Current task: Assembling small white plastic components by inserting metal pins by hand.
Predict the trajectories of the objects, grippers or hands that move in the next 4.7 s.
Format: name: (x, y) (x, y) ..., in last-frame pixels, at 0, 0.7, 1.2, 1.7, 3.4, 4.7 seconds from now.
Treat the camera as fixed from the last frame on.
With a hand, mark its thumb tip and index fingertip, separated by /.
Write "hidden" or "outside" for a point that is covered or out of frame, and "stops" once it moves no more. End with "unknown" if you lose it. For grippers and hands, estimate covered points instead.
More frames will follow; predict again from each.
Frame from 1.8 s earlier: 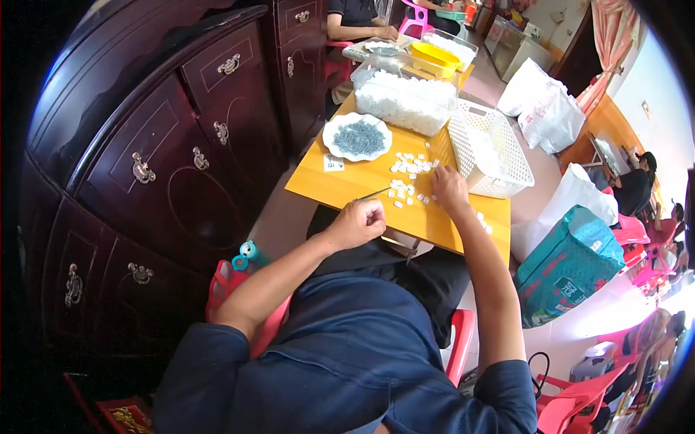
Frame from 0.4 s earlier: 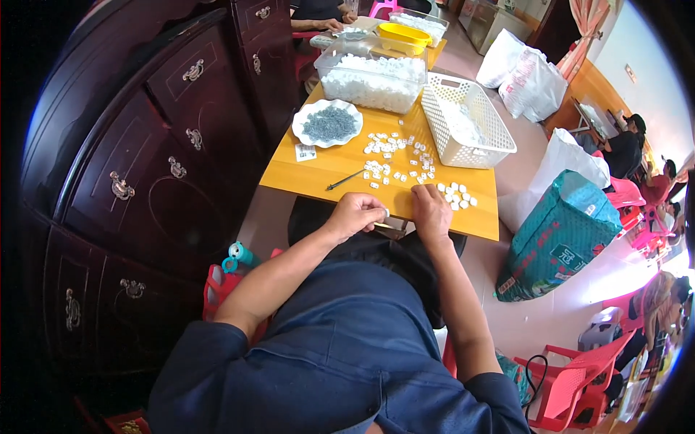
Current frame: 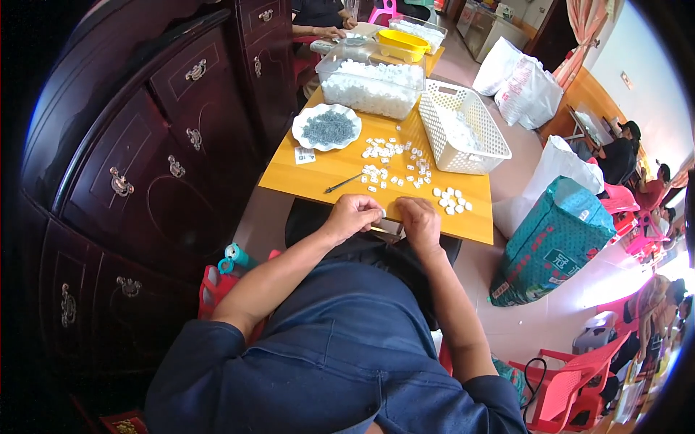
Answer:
left hand: (382, 213)/(383, 214) (381, 213)/(380, 210) (382, 212)/(384, 203) (376, 205)/(381, 206) (375, 204)/(376, 194) (374, 206)/(377, 196)
right hand: (403, 210)/(401, 203) (393, 208)/(388, 221) (390, 209)/(386, 216) (391, 207)/(390, 211) unknown

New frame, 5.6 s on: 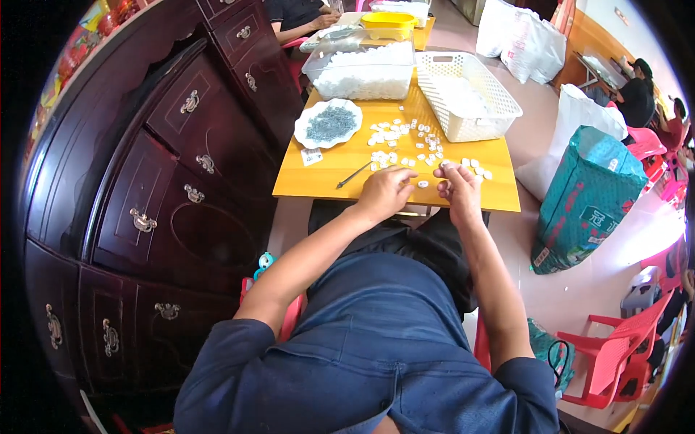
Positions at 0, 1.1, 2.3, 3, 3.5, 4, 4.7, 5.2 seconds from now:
small white plastic insert: (444, 164) (426, 172) (406, 187) (401, 189) (401, 191) hidden hidden hidden
white oval plastic shell: (424, 184) (388, 179) (394, 185) (397, 189) stops
left hand: (411, 186)/(414, 175) (387, 179)/(393, 179) (394, 190)/(398, 178) (397, 195)/(400, 182) (397, 196)/(400, 185) (401, 202)/(398, 176) (400, 201)/(399, 184) (399, 201)/(399, 184)
right hand: (446, 164)/(442, 168) (428, 173)/(423, 177) (407, 187)/(403, 193) (405, 190)/(403, 199) (404, 190)/(399, 199) stops

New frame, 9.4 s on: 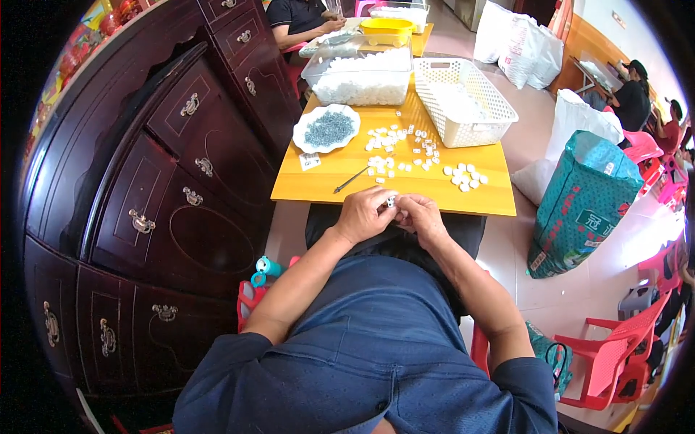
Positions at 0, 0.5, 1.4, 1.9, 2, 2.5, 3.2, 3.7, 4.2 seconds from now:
white oval plastic shell: (391, 201) (393, 201) (393, 200) (392, 200) (392, 200) (391, 202) (391, 201) (392, 201) (427, 185)
left hand: (396, 206)/(395, 195) (396, 208)/(396, 196) (393, 209)/(398, 189) (391, 205)/(397, 187) (391, 206)/(397, 188) (393, 205)/(396, 191) (392, 206)/(397, 194) (393, 205)/(397, 194) (406, 172)/(413, 165)
right hand: (399, 198)/(396, 209) (405, 195)/(396, 201) (404, 192)/(396, 200) (399, 194)/(393, 204) (399, 194)/(393, 204) (398, 195)/(391, 207) (398, 197)/(392, 211) (399, 198)/(393, 212) (430, 184)/(425, 190)

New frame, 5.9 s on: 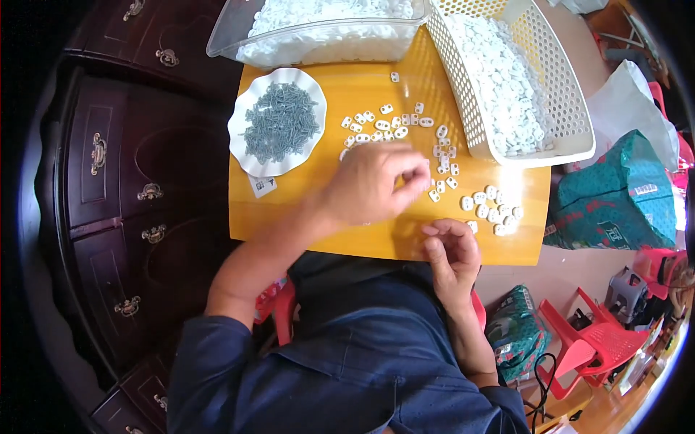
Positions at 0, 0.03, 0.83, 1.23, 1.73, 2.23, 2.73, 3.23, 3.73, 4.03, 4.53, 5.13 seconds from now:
left hand: (425, 179)/(420, 178) (423, 190)/(419, 190) (400, 187)/(404, 181) (408, 189)/(411, 183) (420, 191)/(414, 188) (417, 238)/(415, 232) (426, 251)/(429, 242) (422, 239)/(422, 238) (413, 232)/(411, 230) stops
right hand: (429, 236)/(433, 231) (427, 237)/(432, 231) (433, 239)/(434, 237) (431, 238)/(432, 236) (434, 240)/(437, 241) (426, 240)/(421, 234) (433, 242)/(424, 243) (430, 238)/(423, 239) (433, 233)/(431, 228) (430, 237)/(428, 232) (423, 237)/(421, 235) (423, 238)/(421, 235)

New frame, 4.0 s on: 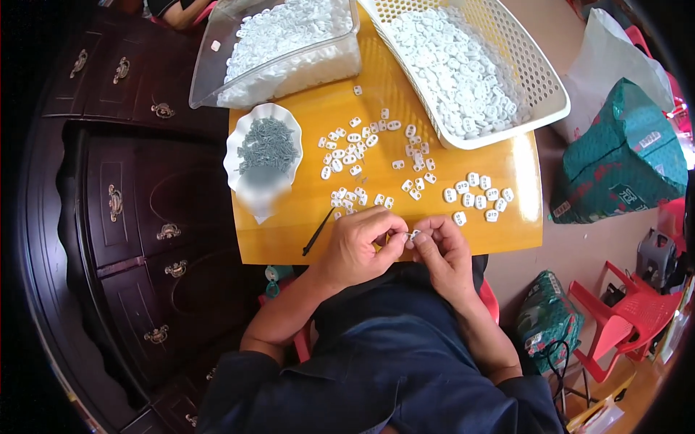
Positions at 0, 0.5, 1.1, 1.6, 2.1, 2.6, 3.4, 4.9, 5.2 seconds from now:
white oval plastic shell: (410, 131) (410, 131) (410, 131) (410, 131) (405, 129) (388, 193) (395, 225) (405, 232) (407, 230)
left hand: (401, 233)/(399, 232) (398, 234)/(398, 235) (399, 236)/(399, 235) (389, 148)/(394, 137) (402, 132)/(406, 124) (383, 192)/(394, 187) (397, 237)/(401, 217) (405, 243)/(410, 224) (405, 240)/(415, 222)

